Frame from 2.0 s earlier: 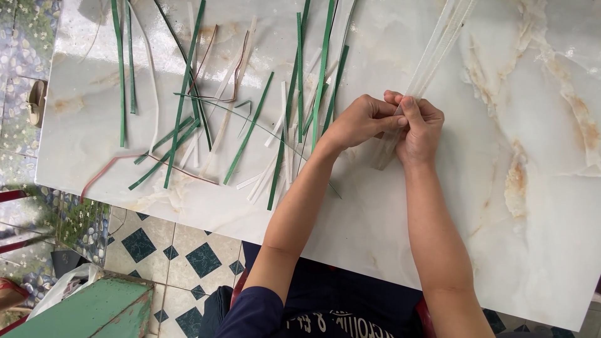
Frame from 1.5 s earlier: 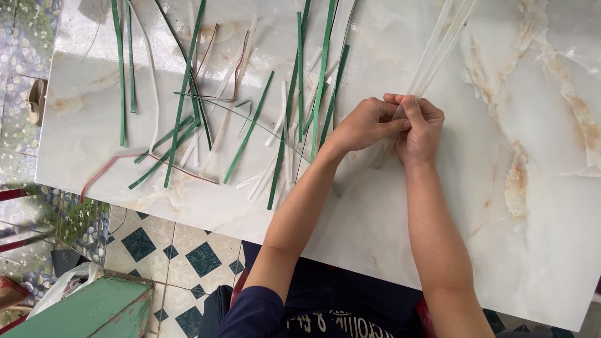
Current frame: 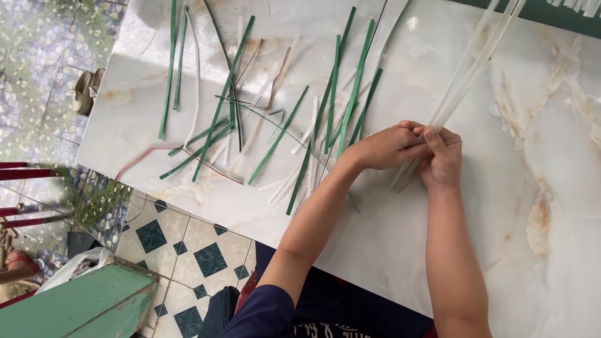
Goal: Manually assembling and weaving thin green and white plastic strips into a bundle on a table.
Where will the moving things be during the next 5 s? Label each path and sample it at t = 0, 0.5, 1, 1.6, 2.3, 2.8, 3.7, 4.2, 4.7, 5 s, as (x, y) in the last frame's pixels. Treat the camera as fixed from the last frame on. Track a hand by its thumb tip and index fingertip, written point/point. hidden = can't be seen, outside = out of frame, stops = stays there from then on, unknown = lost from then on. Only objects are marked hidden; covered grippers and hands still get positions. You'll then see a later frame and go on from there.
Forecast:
bundle of translucent white plastic strips: (453, 97) (477, 102) (474, 96) (451, 90) (454, 92) (461, 93) (472, 101) (467, 92) (473, 104) (469, 102)
left hand: (432, 147)/(415, 162) (429, 146)/(423, 150) (429, 144)/(426, 153) (426, 131)/(425, 140) (426, 139)/(428, 146) (429, 141)/(433, 144) (435, 137)/(435, 150) (433, 134)/(434, 145) (436, 143)/(438, 151) (433, 141)/(436, 151)
right hand: (425, 127)/(413, 131) (436, 124)/(424, 124) (434, 124)/(421, 124) (438, 122)/(422, 119) (437, 124)/(427, 130) (442, 124)/(438, 124) (449, 121)/(448, 129) (444, 119)/(440, 130) (441, 131)/(433, 119) (440, 127)/(422, 124)

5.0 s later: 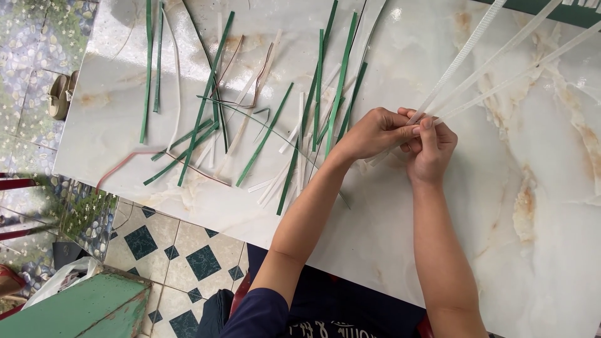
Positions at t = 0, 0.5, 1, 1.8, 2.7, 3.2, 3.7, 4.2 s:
bundle of translucent white plastic strips: (454, 92) (439, 88) (434, 92) (432, 92) (432, 94) (429, 92) (429, 92) (434, 92)
left hand: (421, 132)/(424, 143) (414, 138)/(413, 151) (412, 146)/(409, 159) (412, 143)/(407, 153) (414, 152)/(410, 160) (411, 148)/(412, 146) (414, 149)/(417, 144) (412, 152)/(415, 149)
right hand: (427, 118)/(410, 116) (421, 116)/(403, 115) (418, 122)/(398, 112) (421, 121)/(400, 114) (413, 128)/(396, 122) (411, 124)/(396, 114) stops

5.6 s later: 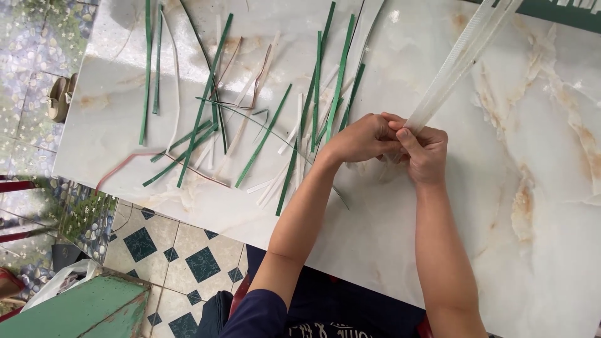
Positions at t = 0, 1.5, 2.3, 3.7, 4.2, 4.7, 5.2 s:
bundle of translucent white plastic strips: (438, 90) (382, 101) (390, 69) (398, 64) (398, 65) (385, 70) (383, 70)
left hand: (406, 152)/(408, 151) (414, 111)/(391, 159) (407, 106)/(407, 116) (404, 104)/(409, 94) (406, 106)/(407, 99) (392, 96)/(400, 86) (389, 94)/(397, 88)
right hand: (400, 127)/(392, 122) (374, 145)/(373, 158) (390, 128)/(381, 148) (399, 125)/(382, 133) (397, 124)/(380, 135) (393, 134)/(380, 150) (393, 134)/(378, 150)

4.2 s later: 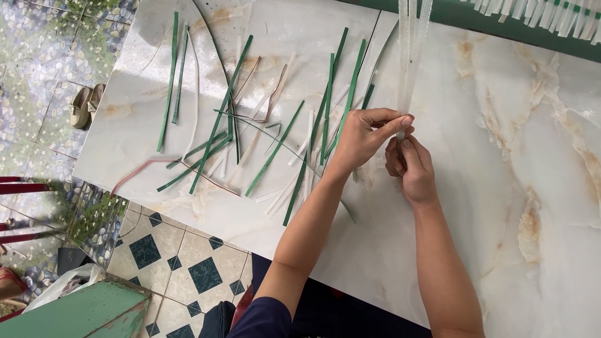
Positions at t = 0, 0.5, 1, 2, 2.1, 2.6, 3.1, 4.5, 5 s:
bundle of translucent white plastic strips: (406, 84) (393, 89) (391, 89) (388, 88) (388, 89) (386, 89) (386, 90) (393, 94) (396, 92)
left hand: (413, 123)/(413, 116) (399, 113)/(407, 103) (397, 111)/(404, 106) (398, 105)/(395, 103) (398, 103)/(395, 104) (396, 104)/(391, 107) (398, 104)/(391, 109) (398, 109)/(404, 101) (400, 112)/(404, 106)
right hand: (404, 140)/(387, 150) (400, 149)/(387, 164) (400, 149)/(385, 164) (398, 145)/(379, 157) (397, 145)/(378, 156) (397, 144)/(376, 155) (397, 144)/(375, 155) (399, 147)/(384, 162) (394, 148)/(386, 164)

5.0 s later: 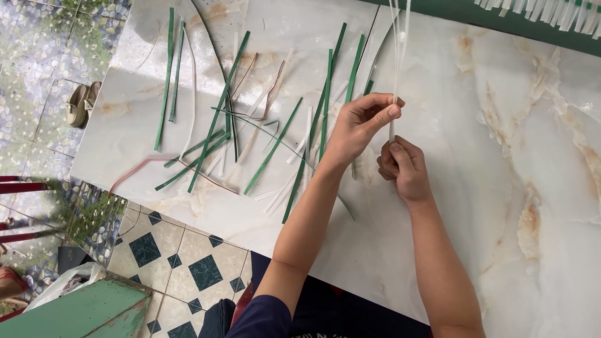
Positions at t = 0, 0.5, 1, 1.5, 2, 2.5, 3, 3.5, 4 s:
bundle of translucent white plastic strips: (394, 88) (389, 88) (368, 110) (372, 126) (378, 120) (372, 122) (369, 117) (414, 93) (465, 139)
left hand: (398, 109)/(402, 102) (399, 110)/(397, 106) (344, 84)/(348, 62) (327, 85)/(339, 70) (327, 84)/(293, 51) (320, 86)/(312, 63) (338, 82)/(341, 64) (426, 121)/(430, 111) (460, 183)/(462, 181)
right hand: (393, 145)/(384, 161) (392, 145)/(384, 162) (392, 147)/(388, 167) (402, 159)/(408, 179) (410, 148)/(405, 164) (408, 152)/(401, 165) (403, 150)/(397, 168) (424, 143)/(407, 160) (442, 199)/(439, 221)

